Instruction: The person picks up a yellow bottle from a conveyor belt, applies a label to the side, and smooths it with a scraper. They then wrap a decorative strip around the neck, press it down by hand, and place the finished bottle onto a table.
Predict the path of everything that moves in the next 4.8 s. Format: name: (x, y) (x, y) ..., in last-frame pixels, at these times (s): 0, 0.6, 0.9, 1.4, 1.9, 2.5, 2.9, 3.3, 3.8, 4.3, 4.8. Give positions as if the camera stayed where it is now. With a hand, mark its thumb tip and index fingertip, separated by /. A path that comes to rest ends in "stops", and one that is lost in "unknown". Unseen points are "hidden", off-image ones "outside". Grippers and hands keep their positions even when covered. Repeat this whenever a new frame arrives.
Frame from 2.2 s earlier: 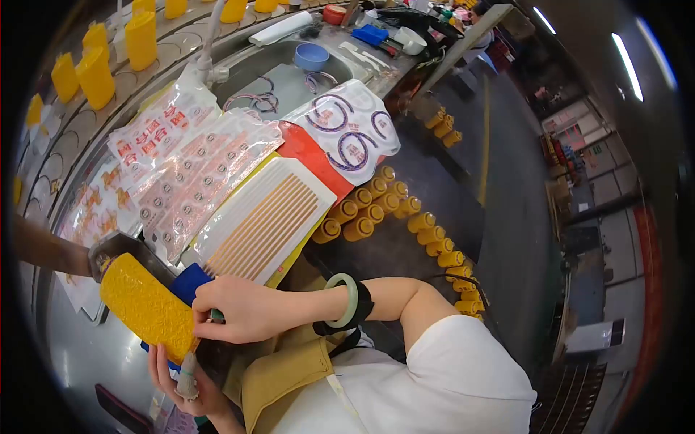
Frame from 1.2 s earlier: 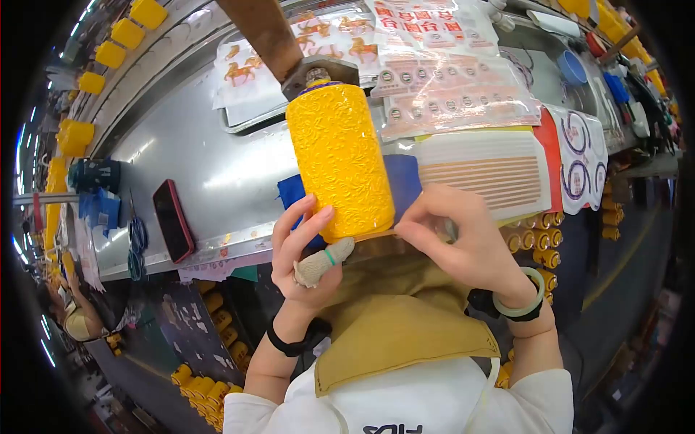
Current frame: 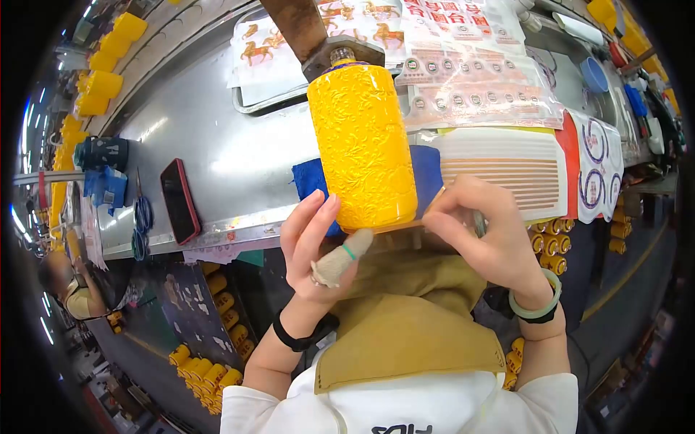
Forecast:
green and black scraper: (478, 224) (486, 232) (485, 219) (473, 220) (476, 216) (472, 215) (476, 219) (470, 219) (470, 219) (466, 217) (457, 222)
left hand: (356, 228)/(363, 224) (364, 223)/(355, 228) (361, 225)/(356, 218) (359, 223)/(349, 220) (368, 226)/(374, 222) (367, 223)/(380, 225) (353, 226)/(359, 222) (363, 222)/(372, 219) (371, 228)/(382, 224) (377, 230)/(383, 226) (364, 228)/(372, 224)
right hand: (432, 222)/(437, 219) (433, 236)/(435, 232) (441, 219)/(443, 216) (428, 221)/(431, 218) (433, 214)/(436, 212) (430, 216)/(433, 212) (431, 220)/(434, 218) (425, 220)/(428, 217) (425, 217)/(429, 215) (420, 217)/(429, 215) (410, 222)/(424, 219)

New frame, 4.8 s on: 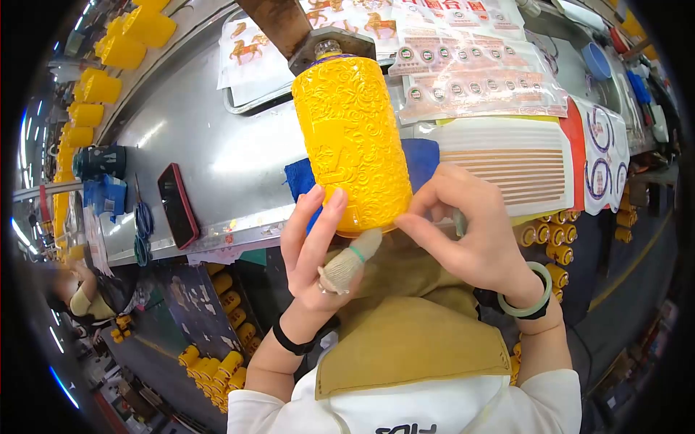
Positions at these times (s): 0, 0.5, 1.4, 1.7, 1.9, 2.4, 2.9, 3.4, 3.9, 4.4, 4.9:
thin gold decorative strip: (387, 230) (385, 229) (387, 228) (385, 229) (381, 230) (391, 226) (383, 228) (393, 226) (398, 225) (402, 221) (391, 231)
green and black scraper: (457, 221) (475, 215) (433, 236) (422, 236) (431, 226) (439, 223) (433, 225) (442, 222) (507, 206) (529, 196) (519, 178)
left hand: (359, 230)/(366, 226) (349, 223)/(351, 222) (345, 235)/(367, 230) (347, 234)/(366, 229) (348, 234)/(367, 231) (356, 235)/(383, 233) (357, 236)/(372, 232) (360, 233)/(384, 231) (372, 232)/(385, 224) (387, 224)/(389, 229) (403, 232)/(330, 142)
right hand: (407, 223)/(422, 219) (430, 214)/(435, 209) (424, 214)/(434, 196) (408, 224)/(424, 209) (398, 228)/(419, 208) (415, 221)/(426, 204) (402, 227)/(420, 207) (415, 221)/(427, 202) (472, 207)/(488, 192) (509, 186)/(499, 170) (504, 169)/(496, 155)

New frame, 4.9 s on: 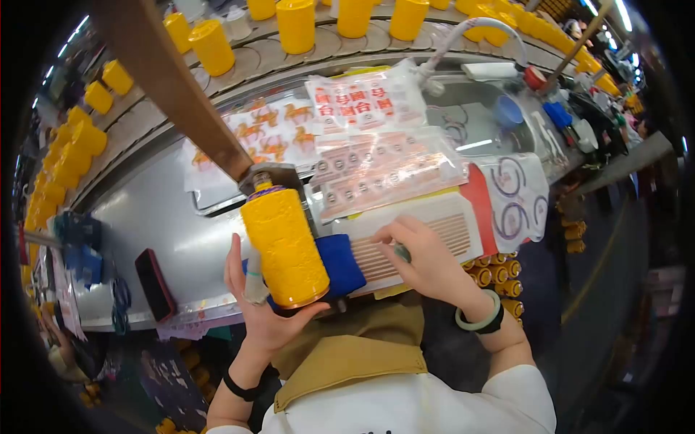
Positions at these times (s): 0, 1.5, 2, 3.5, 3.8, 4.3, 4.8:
thin gold decorative strip: (311, 301) (311, 301) (308, 302) (306, 303) (302, 303) (299, 304) (295, 304)
green and black scraper: (402, 253) (449, 137) hidden hidden hidden (343, 205) (294, 184)
red character label: hidden hidden hidden (405, 98) (420, 96) (280, 229) (281, 238)
left hand: (324, 301)/(266, 253) (317, 285)/(260, 235) (316, 288)/(261, 237) (311, 286)/(261, 237) (315, 285)/(240, 236) (316, 294)/(252, 232) (287, 257)/(254, 211)
right hand: (389, 249)/(381, 241) (436, 138)/(435, 135) (402, 119)/(388, 105) (411, 105)/(429, 114) (428, 96)/(438, 96) (314, 213)/(303, 208) (277, 199)/(275, 182)

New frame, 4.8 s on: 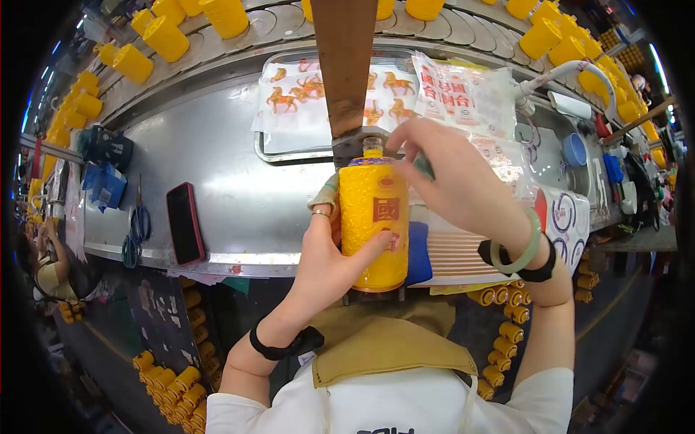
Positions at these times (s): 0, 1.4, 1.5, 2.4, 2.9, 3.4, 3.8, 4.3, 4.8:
green and black scraper: (422, 165) (427, 207) (427, 206) (429, 207) (428, 207) (428, 191) (416, 181) (415, 174) (413, 166)
right hand: (398, 175)/(400, 156) (388, 205)/(400, 166) (387, 207)/(400, 165) (387, 207)/(401, 165) (389, 205)/(400, 166) (388, 191)/(396, 160) (410, 169)/(415, 145) (397, 162)/(352, 131) (429, 150)/(403, 141)

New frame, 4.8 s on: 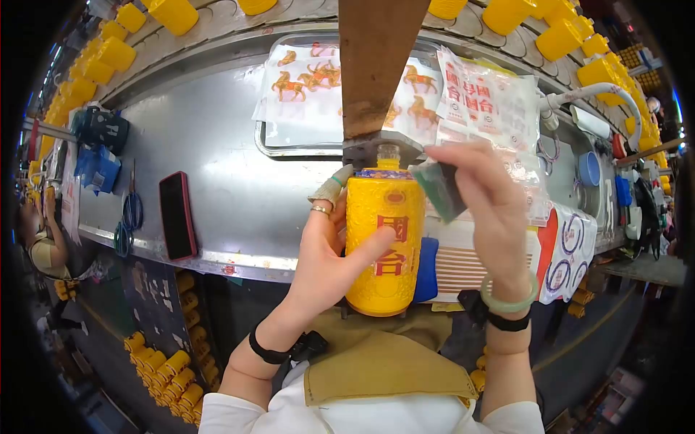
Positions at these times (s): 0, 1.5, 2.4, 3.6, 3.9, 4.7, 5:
thin gold decorative strip: (380, 314) (381, 314) (380, 314) (389, 314) stops
green and black scraper: (439, 189) (437, 234) (435, 244) (466, 242) (453, 234) (445, 242) (447, 244)
left hand: (389, 232)/(352, 169) (375, 239)/(344, 179) (378, 261)/(347, 190) (377, 254)/(351, 189) (382, 256)/(354, 192) (389, 262)/(356, 195) (392, 264)/(360, 191)
right hand: (459, 172)/(431, 157) (405, 237)/(429, 178) (398, 260)/(422, 195) (465, 247)/(494, 214) (458, 226)/(462, 198) (408, 255)/(419, 232) (406, 261)/(419, 233)

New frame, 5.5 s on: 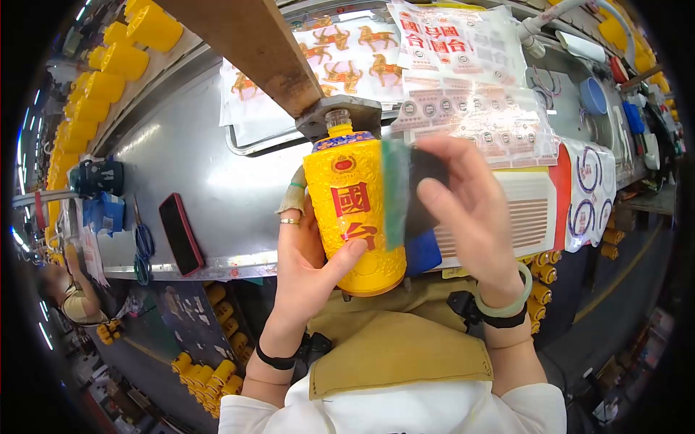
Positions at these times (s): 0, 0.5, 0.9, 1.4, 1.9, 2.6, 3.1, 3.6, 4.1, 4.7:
yellow embossed bottle: (356, 216) (353, 217) (348, 219) (349, 219) (349, 219) (337, 228) (337, 228) (346, 221) stops
thin gold decorative strip: (374, 293) (367, 294) (358, 295) (359, 294) (359, 295) (348, 303) (348, 303) (355, 299) (361, 296) (360, 295)
green and black scraper: (413, 193) (402, 205) (413, 162) (414, 211) (414, 210) (378, 196) (347, 184) (402, 139) (418, 186) (415, 179)
red character label: (353, 209) (352, 209) (349, 209) (351, 209) (352, 209) (335, 219) (335, 219) (353, 209) stops
left hand: (365, 242)/(313, 169) (349, 234)/(313, 168) (346, 234)/(311, 166) (355, 240)/(308, 168) (348, 235)/(310, 169) (233, 227)/(273, 176) (234, 227)/(284, 177) (368, 269)/(356, 217) (361, 255)/(336, 203) (362, 248)/(332, 196)
right hand: (423, 191)/(418, 144) (413, 195)/(403, 166) (431, 161)/(420, 121) (371, 231)/(396, 200) (373, 228)/(398, 196) (344, 168)/(314, 141) (373, 234)/(341, 228) (417, 135)/(395, 103) (366, 189)/(378, 139) (360, 186)/(371, 138)

